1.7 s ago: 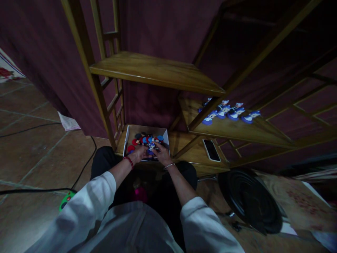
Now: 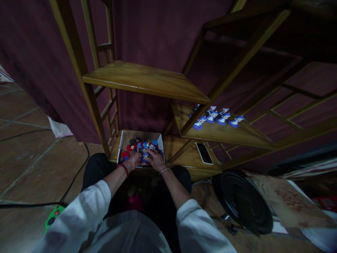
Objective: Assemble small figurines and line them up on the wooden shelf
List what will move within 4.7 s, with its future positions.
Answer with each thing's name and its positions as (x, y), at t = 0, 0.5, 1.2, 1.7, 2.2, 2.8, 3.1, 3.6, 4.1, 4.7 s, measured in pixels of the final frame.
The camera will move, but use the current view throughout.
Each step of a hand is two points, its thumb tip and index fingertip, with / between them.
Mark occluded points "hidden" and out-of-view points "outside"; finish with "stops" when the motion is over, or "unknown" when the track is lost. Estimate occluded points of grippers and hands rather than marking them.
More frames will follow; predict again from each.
purple and white figurine on a round base: (145, 157) (146, 153) (148, 147) (150, 146) (151, 145) (156, 149) (161, 152) (172, 155) (181, 158) (194, 158)
left hand: (143, 157)/(144, 155) (146, 151)/(145, 151) (147, 149)/(147, 147) (148, 149)/(149, 146) (149, 150)/(151, 146) (155, 149)/(155, 149) (161, 153)/(161, 152) (170, 157)/(171, 156) (180, 160)/(182, 159) (188, 161)/(191, 158)
right hand: (146, 159)/(143, 153) (146, 156)/(144, 148) (150, 148)/(149, 143) (151, 146)/(151, 143) (155, 147)/(152, 144) (159, 149)/(156, 147) (164, 152)/(161, 150) (171, 157)/(171, 155) (181, 159)/(179, 157) (193, 159)/(191, 157)

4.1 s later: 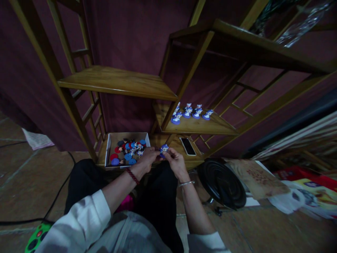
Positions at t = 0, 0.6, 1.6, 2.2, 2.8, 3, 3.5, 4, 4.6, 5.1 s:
purple and white figurine on a round base: (164, 150) (174, 149) (153, 149) (142, 149) (138, 150) (134, 151) (134, 155) stops
left hand: (163, 153)/(164, 152) (169, 153)/(171, 149) (151, 154)/(150, 150) (140, 153)/(138, 153) (136, 154)/(135, 151) (135, 157)/(135, 153) (133, 160)/(131, 157) (130, 159)/(127, 156) (131, 158)/(130, 155) unknown
right hand: (163, 152)/(162, 151) (173, 150)/(172, 149) (153, 149)/(152, 148) (142, 150)/(142, 147) (138, 151)/(138, 146) (138, 154)/(137, 146) (190, 113)/(189, 110) (176, 108)/(175, 105) (175, 110)/(175, 111) (175, 111)/(175, 111)

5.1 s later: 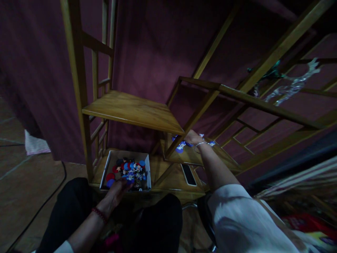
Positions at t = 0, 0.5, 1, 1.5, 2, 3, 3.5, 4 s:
purple and white figurine on a round base: (130, 178) (130, 178) (132, 178) (134, 180) (136, 180) (136, 182) (137, 180) (137, 175)

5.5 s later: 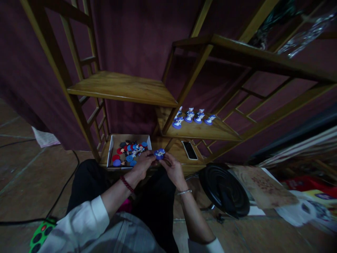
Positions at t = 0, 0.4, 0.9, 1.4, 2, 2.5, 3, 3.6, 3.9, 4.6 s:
purple and white figurine on a round base: (160, 154) (170, 153) (186, 147) (194, 139) (197, 130) (193, 127) stops
left hand: (158, 157)/(158, 154) (168, 156)/(166, 152) (181, 154)/(184, 148) (189, 150)/(191, 139) (193, 144)/(196, 134) (194, 143)/(195, 133) stops
right hand: (159, 161)/(161, 153) (171, 159)/(172, 152) (186, 155)/(187, 148) (196, 145)/(196, 139) (198, 136)/(199, 131) (194, 131)/(195, 128) unknown

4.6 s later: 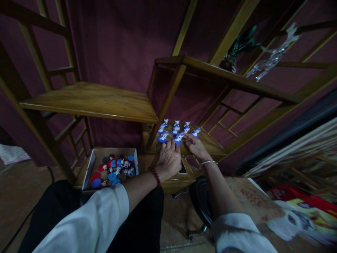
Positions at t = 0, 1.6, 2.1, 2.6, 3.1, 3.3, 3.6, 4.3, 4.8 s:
left hand: (179, 157)/(178, 147) (176, 161)/(178, 148) (175, 166)/(178, 150) (174, 166)/(178, 150) (173, 165)/(178, 151) (171, 166)/(176, 153) (167, 170)/(174, 156) (139, 181)/(143, 173) (111, 180)/(115, 175)
right hand: (183, 142)/(180, 135) (190, 146)/(187, 141) (176, 141)/(183, 134) stops

